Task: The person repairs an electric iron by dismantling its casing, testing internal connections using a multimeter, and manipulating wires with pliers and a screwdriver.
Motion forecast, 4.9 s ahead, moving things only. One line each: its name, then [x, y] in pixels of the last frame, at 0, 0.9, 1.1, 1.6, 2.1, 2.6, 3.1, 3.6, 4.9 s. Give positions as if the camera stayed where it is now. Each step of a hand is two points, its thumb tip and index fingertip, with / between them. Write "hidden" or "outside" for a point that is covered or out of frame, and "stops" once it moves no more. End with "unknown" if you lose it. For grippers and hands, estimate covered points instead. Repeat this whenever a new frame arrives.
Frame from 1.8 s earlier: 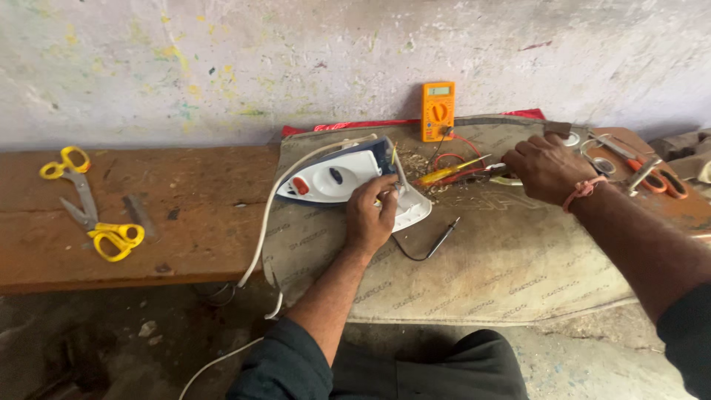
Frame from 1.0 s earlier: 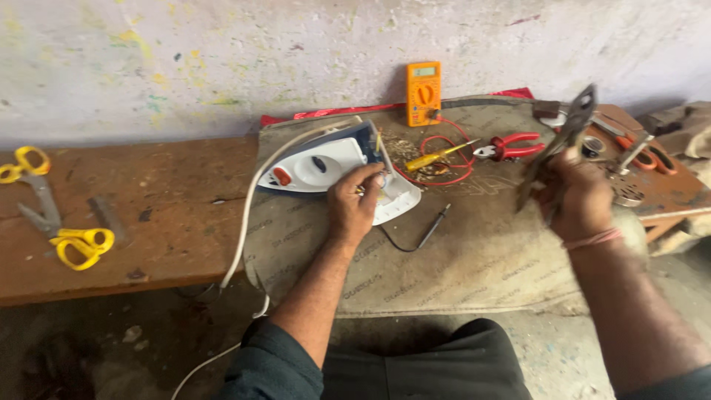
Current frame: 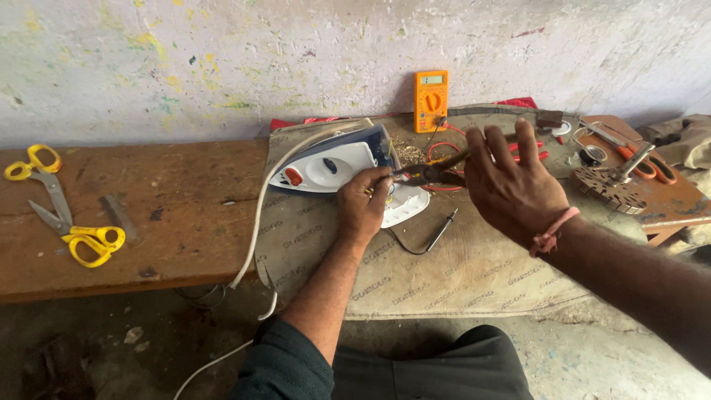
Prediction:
olive-handled combination pliers: [439, 171] [430, 182] [435, 193] [449, 174] [434, 179] [430, 187] [447, 193] [433, 183] [434, 194]
right hand: [482, 177]/[481, 155] [466, 189]/[478, 179] [442, 199]/[464, 216] [498, 182]/[481, 153] [477, 185]/[478, 168] [469, 206]/[481, 196] [490, 203]/[463, 188] [477, 194]/[480, 176] [464, 219]/[476, 215]

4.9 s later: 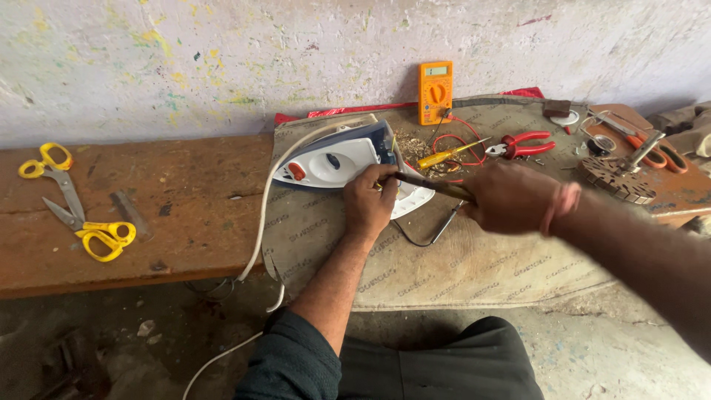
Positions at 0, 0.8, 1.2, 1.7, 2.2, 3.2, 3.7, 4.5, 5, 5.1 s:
olive-handled combination pliers: [438, 187] [509, 172] [517, 173] stops
left hand: [395, 177]/[394, 169] [396, 177]/[390, 176] [394, 177]/[388, 175] [384, 179]/[380, 165] [386, 181]/[389, 167] [385, 181]/[390, 165] [387, 179]/[388, 162] [395, 179]/[393, 157] stops
right hand: [468, 211]/[480, 208] [514, 180]/[531, 186] [419, 196]/[391, 176] [406, 184]/[393, 166] [411, 181]/[408, 167] [405, 182]/[403, 171] [423, 171]/[422, 187] [563, 145]/[571, 147] stops

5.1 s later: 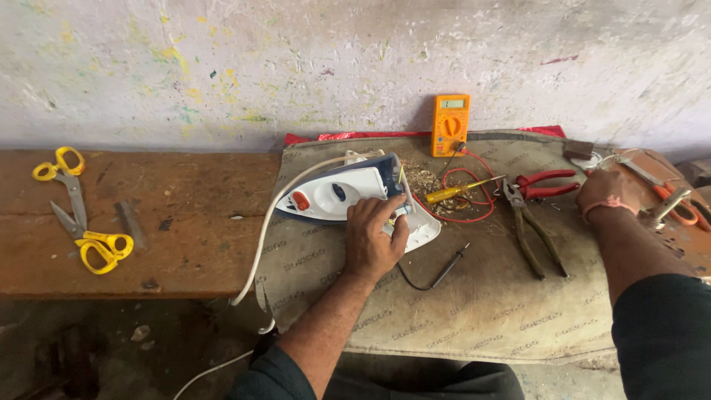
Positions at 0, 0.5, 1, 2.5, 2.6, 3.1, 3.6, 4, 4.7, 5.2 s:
left hand: [403, 218]/[403, 197] [407, 216]/[406, 193] [403, 219]/[406, 198] [404, 215]/[406, 207] [405, 215]/[407, 207] [404, 215]/[407, 208] [413, 224]/[401, 209] [412, 222]/[397, 203] [402, 218]/[398, 213] [402, 217]/[400, 214]
right hand: [594, 183]/[597, 183] [480, 192]/[482, 192] [433, 202]/[435, 198] [430, 213]/[428, 208] [430, 213]/[427, 208] [423, 216]/[419, 208] [422, 218]/[418, 209] [421, 220]/[417, 210] [424, 219]/[422, 212] [421, 217]/[424, 211]

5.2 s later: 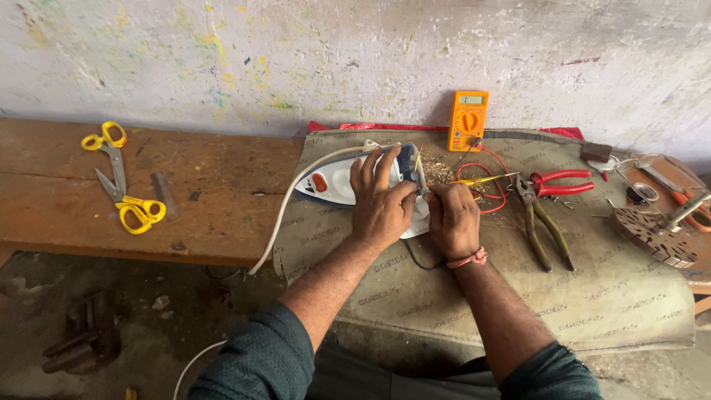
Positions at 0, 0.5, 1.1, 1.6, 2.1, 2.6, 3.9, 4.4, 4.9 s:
right hand: [430, 194]/[433, 189] [433, 195]/[432, 188] [436, 193]/[435, 186] [432, 195]/[432, 188] [432, 195]/[432, 188] [424, 194]/[432, 192] [422, 198]/[421, 191] [423, 197]/[423, 192] [423, 193]/[416, 188]

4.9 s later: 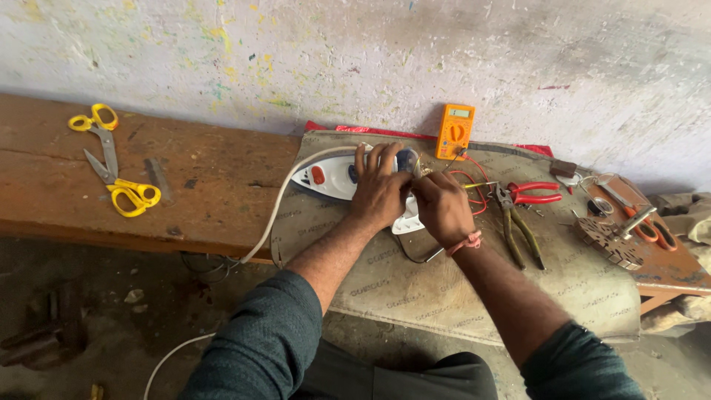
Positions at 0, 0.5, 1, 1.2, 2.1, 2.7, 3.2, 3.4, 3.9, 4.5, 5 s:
left hand: [408, 186]/[407, 182] [402, 186]/[408, 173] [407, 189]/[409, 183] [408, 190]/[407, 184] [410, 188]/[407, 185] [410, 188]/[408, 183] [412, 194]/[407, 186] [417, 199]/[412, 184] [416, 198]/[411, 187] [420, 195]/[416, 189] [419, 192]/[410, 186]
right hand: [418, 191]/[412, 185] [424, 199]/[415, 190] [416, 190]/[421, 183] [425, 189]/[428, 181] [418, 183]/[427, 187] [415, 181]/[419, 196] [466, 211]/[477, 205] [493, 235]/[520, 224] [499, 236]/[517, 230] [499, 234]/[518, 229] [506, 231]/[519, 232]

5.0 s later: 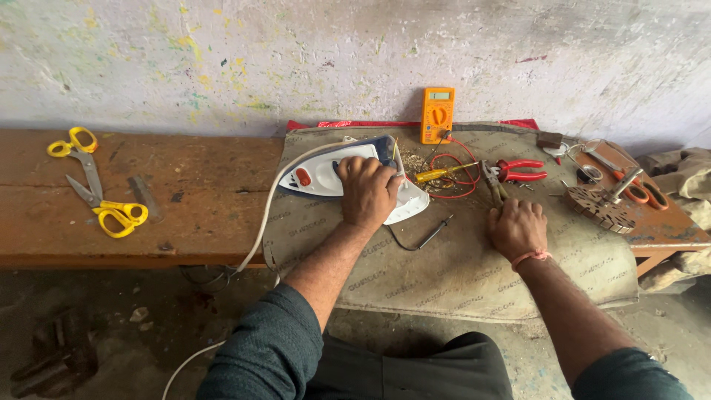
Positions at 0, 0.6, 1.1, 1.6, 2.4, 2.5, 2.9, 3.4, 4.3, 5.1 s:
olive-handled combination pliers: [498, 192] [496, 194] [492, 207] [435, 201] [429, 201] [430, 201] [430, 200] [427, 201] [441, 198] [495, 214]
right hand: [496, 209]/[509, 209] [495, 213]/[508, 209] [491, 233]/[484, 234] [451, 232]/[446, 207] [443, 229]/[441, 208] [443, 230]/[441, 209] [438, 222]/[457, 194] [442, 226]/[448, 199] [443, 225]/[457, 211] [523, 182]/[524, 157]

